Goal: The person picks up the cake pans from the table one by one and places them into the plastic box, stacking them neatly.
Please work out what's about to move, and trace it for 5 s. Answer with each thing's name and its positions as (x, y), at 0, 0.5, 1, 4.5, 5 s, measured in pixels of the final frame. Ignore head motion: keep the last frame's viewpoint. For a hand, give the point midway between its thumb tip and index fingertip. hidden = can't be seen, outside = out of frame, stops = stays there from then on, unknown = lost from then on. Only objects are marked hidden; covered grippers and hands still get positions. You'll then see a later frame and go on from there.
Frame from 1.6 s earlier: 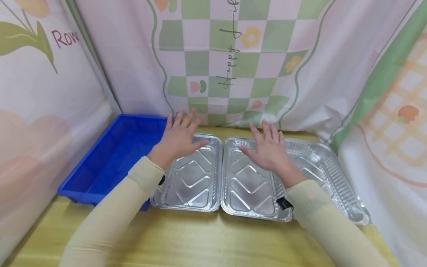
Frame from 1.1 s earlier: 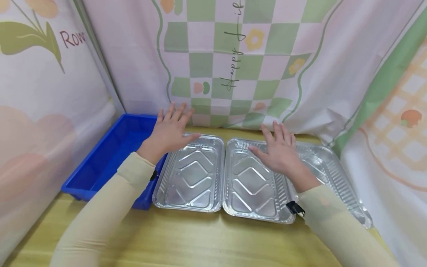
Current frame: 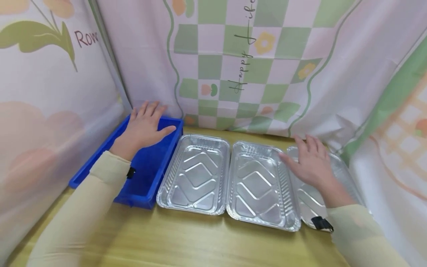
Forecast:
left hand: (179, 116) (147, 118) (127, 125) (103, 163) (102, 164)
right hand: (298, 143) (315, 149) (328, 157) unknown

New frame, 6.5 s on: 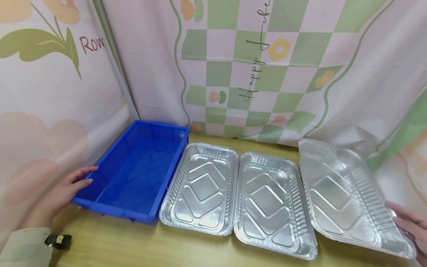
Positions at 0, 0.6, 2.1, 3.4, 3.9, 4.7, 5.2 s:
silver foil cake pan: (346, 195) (327, 186) (279, 170) (252, 168) (242, 168) (225, 165) (212, 164)
right hand: (400, 210) (378, 200) (323, 180) (296, 175) (287, 175) (270, 174) (258, 172)

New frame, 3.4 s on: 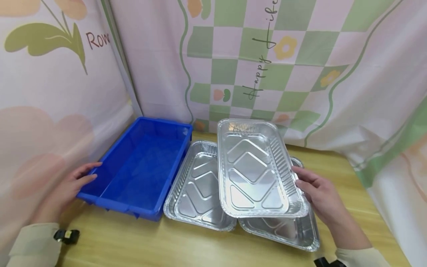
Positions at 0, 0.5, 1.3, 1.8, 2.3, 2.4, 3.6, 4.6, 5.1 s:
silver foil cake pan: (256, 167) (246, 167) (230, 163) (216, 161) (205, 158) (204, 157) (176, 150) (156, 152) (148, 153)
right hand: (301, 174) (291, 174) (274, 173) (263, 171) (252, 169) (252, 169) (222, 160) (195, 160) (187, 161)

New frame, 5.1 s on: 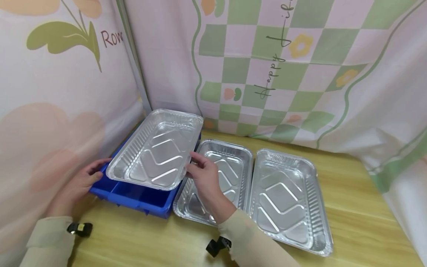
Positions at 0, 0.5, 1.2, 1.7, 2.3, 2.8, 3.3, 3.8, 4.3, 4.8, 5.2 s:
silver foil cake pan: (158, 149) (156, 151) (159, 159) (159, 160) (156, 164) stops
right hand: (196, 159) (191, 160) (190, 162) (193, 165) (219, 164) (262, 159) (311, 174) (338, 186) (336, 198) (328, 204) (326, 206)

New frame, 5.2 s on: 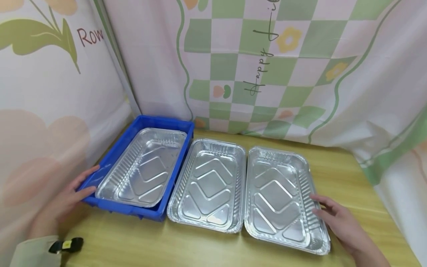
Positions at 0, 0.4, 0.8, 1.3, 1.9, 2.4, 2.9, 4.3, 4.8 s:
silver foil cake pan: (284, 199) (283, 199) (285, 201) (286, 199) (286, 199) (288, 196) (291, 194) (271, 189) (264, 186)
right hand: (319, 202) (319, 203) (320, 204) (321, 204) (322, 201) (325, 200) (329, 198) (309, 193) (302, 190)

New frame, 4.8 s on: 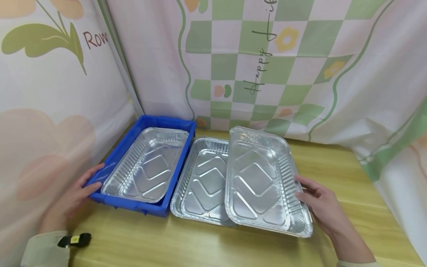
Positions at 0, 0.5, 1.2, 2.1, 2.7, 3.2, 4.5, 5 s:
silver foil cake pan: (264, 180) (256, 178) (244, 174) (224, 169) (211, 165) (197, 164) (157, 157) (148, 156)
right hand: (302, 186) (294, 184) (284, 179) (265, 173) (253, 169) (239, 168) (198, 162) (185, 158)

